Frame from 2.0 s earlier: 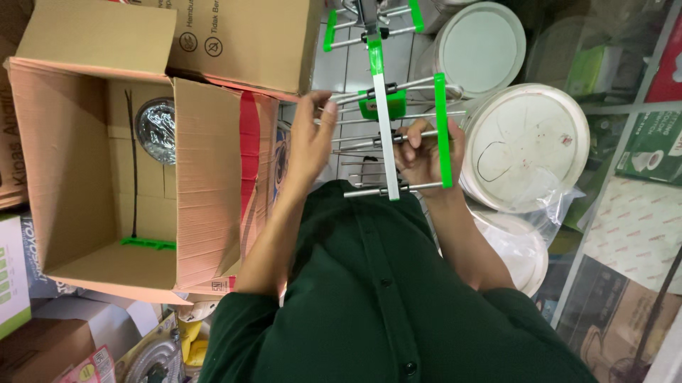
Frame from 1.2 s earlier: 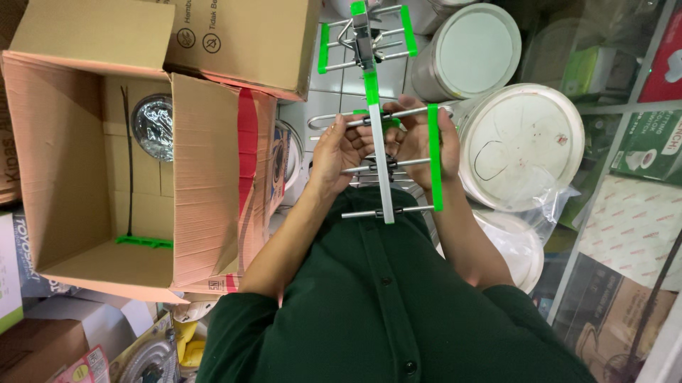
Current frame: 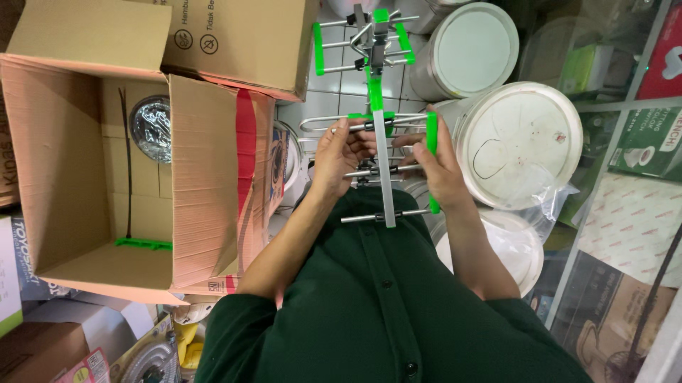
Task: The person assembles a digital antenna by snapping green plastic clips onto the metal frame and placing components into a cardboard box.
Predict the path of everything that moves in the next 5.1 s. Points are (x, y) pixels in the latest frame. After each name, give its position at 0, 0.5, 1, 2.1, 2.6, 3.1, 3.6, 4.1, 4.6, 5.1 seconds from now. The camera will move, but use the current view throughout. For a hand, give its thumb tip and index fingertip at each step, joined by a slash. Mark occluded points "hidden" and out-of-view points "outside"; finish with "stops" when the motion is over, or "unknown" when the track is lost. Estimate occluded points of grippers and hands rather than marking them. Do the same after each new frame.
right hand: (418, 143)/(430, 106) (430, 134)/(434, 98) (480, 145)/(461, 93) (437, 117)/(406, 124) (440, 117)/(419, 135) (440, 116)/(414, 128) (442, 117)/(418, 133) (442, 118)/(419, 134) (442, 118)/(424, 137) (440, 131)/(409, 125)

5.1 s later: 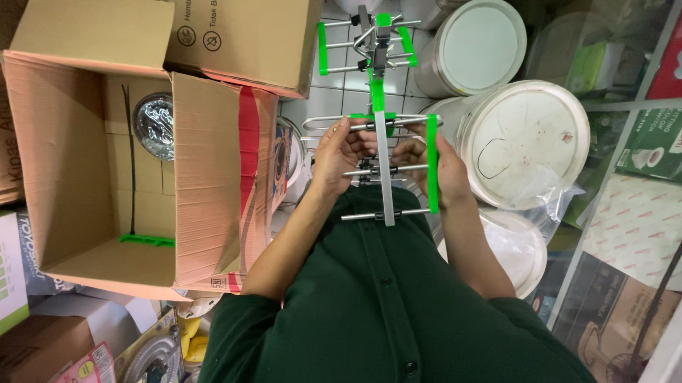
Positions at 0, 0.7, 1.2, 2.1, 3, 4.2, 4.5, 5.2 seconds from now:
metal antenna with green clips: (379, 118) (377, 118) (377, 115) (376, 117) (381, 119) (382, 120) (385, 120) (398, 110)
left hand: (342, 121)/(362, 123) (341, 122)/(360, 122) (340, 120)/(361, 120) (338, 121)/(360, 122) (342, 123)/(361, 129) (344, 124)/(358, 127) (342, 129)/(354, 122) (406, 109)/(345, 48)
right hand: (439, 130)/(408, 124) (419, 141)/(411, 137) (427, 141)/(418, 121) (416, 132)/(381, 144) (428, 126)/(415, 126) (446, 127)/(387, 128) (447, 131)/(391, 128) (467, 144)/(410, 128)

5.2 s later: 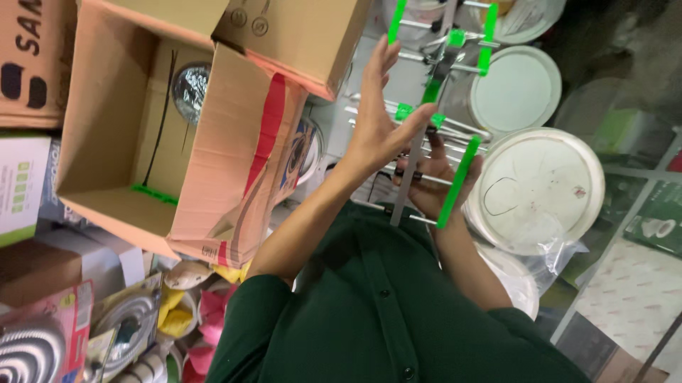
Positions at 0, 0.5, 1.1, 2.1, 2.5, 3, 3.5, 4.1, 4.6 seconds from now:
metal antenna with green clips: (424, 115) (419, 122) (440, 102) (434, 117) (443, 130) (463, 141) (458, 140) (389, 111) (346, 63)
left hand: (431, 108)/(387, 41) (439, 63)/(445, 69) (441, 142)/(444, 128) (424, 233)/(443, 201) (417, 198)/(423, 176) (404, 167)/(404, 151) (396, 163)/(395, 147) (342, 150)/(338, 130) (311, 131)/(307, 111)
right hand: (483, 159)/(432, 133) (481, 158)/(424, 145) (464, 126)/(439, 123) (423, 144)/(421, 151) (432, 167)/(426, 169) (455, 199)/(443, 183) (455, 204)/(438, 189) (398, 157)/(396, 155) (348, 123)/(345, 117)

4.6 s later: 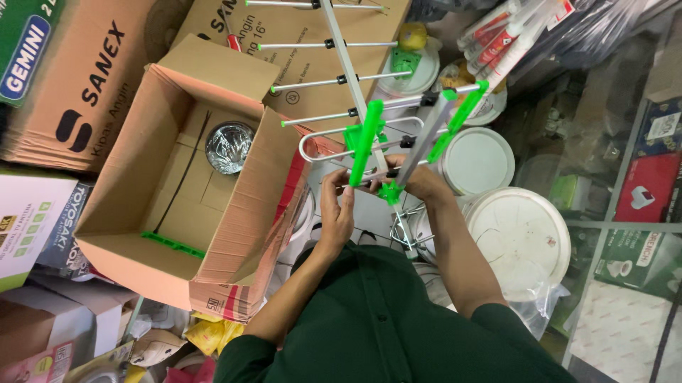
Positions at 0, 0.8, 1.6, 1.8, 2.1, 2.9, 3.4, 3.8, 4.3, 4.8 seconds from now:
metal antenna with green clips: (373, 136) (355, 117) (356, 132) (355, 134) (357, 135) (350, 145) stops
green plastic clip strip: (174, 245) (174, 245) (174, 245) (174, 245) (174, 245) (174, 245) (174, 245) (174, 245) (174, 245) (208, 263)
left hand: (349, 187)/(345, 170) (341, 183)/(330, 158) (339, 185)/(331, 168) (338, 186)/(332, 169) (333, 195)/(330, 186) (377, 246)/(382, 232) (294, 273)/(285, 254) (158, 297)/(145, 278) (93, 251)/(71, 238) (98, 247)/(68, 233)
right hand: (378, 182)/(372, 178) (358, 154)/(357, 153) (366, 164)/(364, 166) (367, 166)/(363, 165) (394, 167)/(391, 160) (429, 235)/(425, 220) (309, 268)/(302, 254) (209, 276)/(198, 262) (176, 272)/(177, 269) (185, 262)/(193, 252)

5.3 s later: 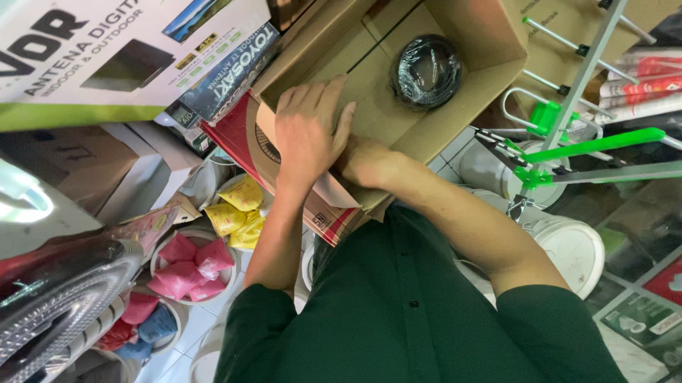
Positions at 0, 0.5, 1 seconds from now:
green plastic clip strip: (360, 164) (385, 161) (422, 158)
left hand: (352, 108)/(342, 76) (351, 109)/(341, 81) (371, 151)/(373, 116)
right hand: (339, 164)/(337, 161) (349, 165)/(348, 155) (427, 199)/(440, 165)

